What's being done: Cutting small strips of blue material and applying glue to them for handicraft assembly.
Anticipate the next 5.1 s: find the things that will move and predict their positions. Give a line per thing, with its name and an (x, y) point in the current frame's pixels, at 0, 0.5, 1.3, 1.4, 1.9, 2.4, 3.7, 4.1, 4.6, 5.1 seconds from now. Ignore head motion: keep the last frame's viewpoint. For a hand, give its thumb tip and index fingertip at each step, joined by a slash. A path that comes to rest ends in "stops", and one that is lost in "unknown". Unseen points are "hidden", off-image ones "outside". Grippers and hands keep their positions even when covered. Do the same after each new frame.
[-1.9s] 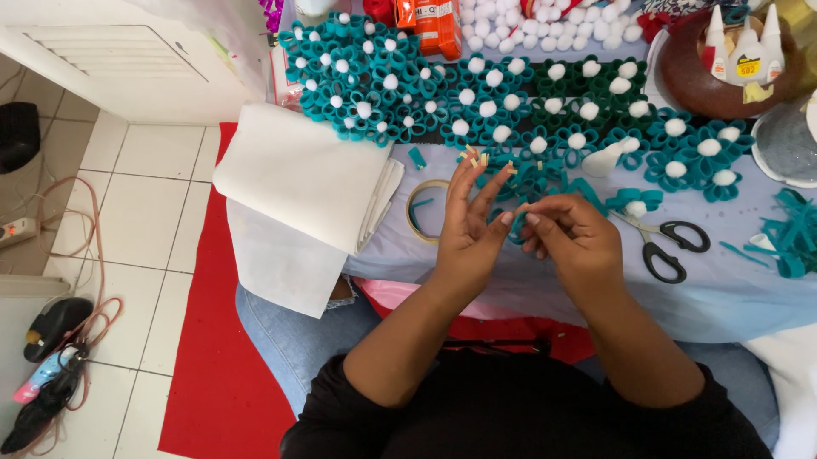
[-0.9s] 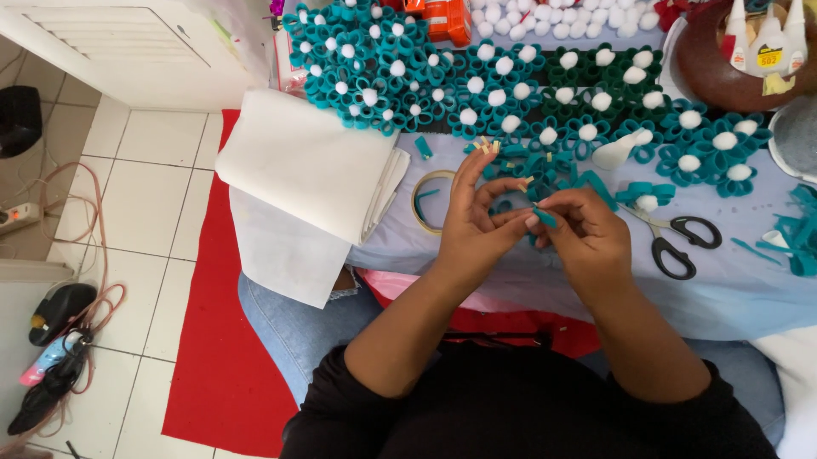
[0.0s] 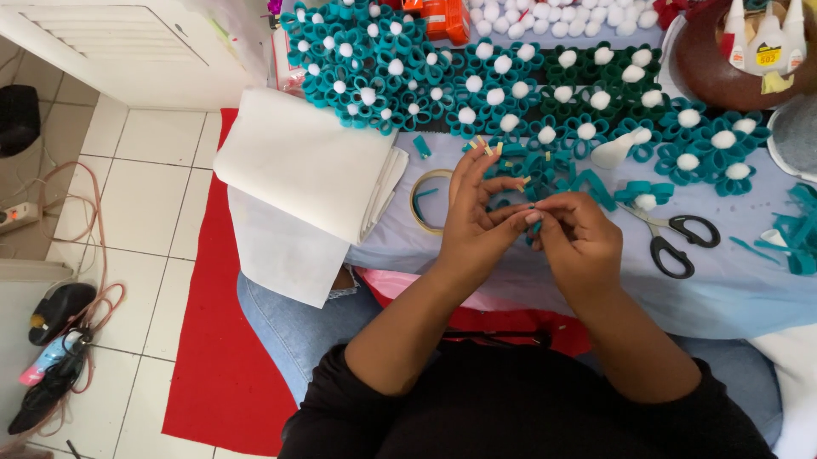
small teal felt strip: (535, 219) (535, 213) (530, 203) (530, 204) (532, 214) (529, 202) stops
left hand: (538, 213)/(498, 152) (531, 208)/(493, 151) (518, 197)/(487, 162) (522, 200)/(494, 167) (535, 213)/(507, 174) (518, 204)/(489, 165) (526, 209)/(502, 162) (514, 203)/(495, 162) (510, 199)/(493, 166) (518, 202)/(497, 166)
right hand: (540, 209)/(536, 207) (567, 195)/(571, 188) (603, 211)/(583, 192) (608, 206)/(582, 186) (610, 199)/(580, 175) (614, 209)/(571, 187) (601, 202)/(566, 184) (595, 208)/(561, 189) (589, 217)/(570, 195) (593, 216)/(555, 196)

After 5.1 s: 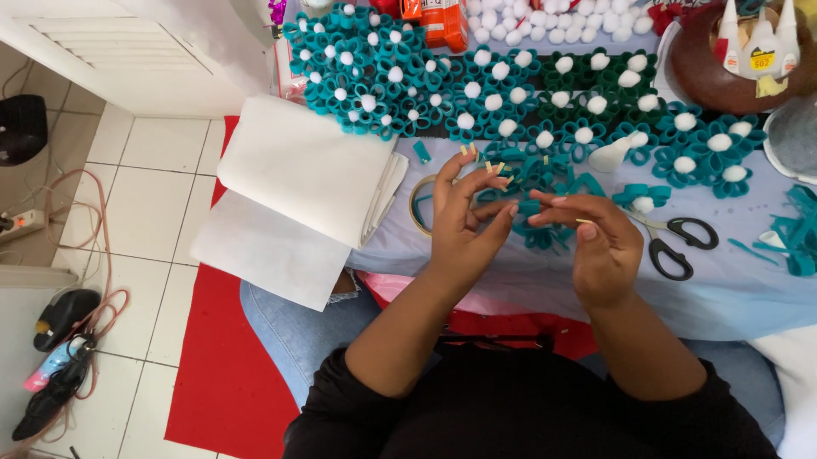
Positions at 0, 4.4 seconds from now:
left hand: (516, 206)/(495, 170) (530, 214)/(513, 171)
right hand: (590, 219)/(553, 199) outside

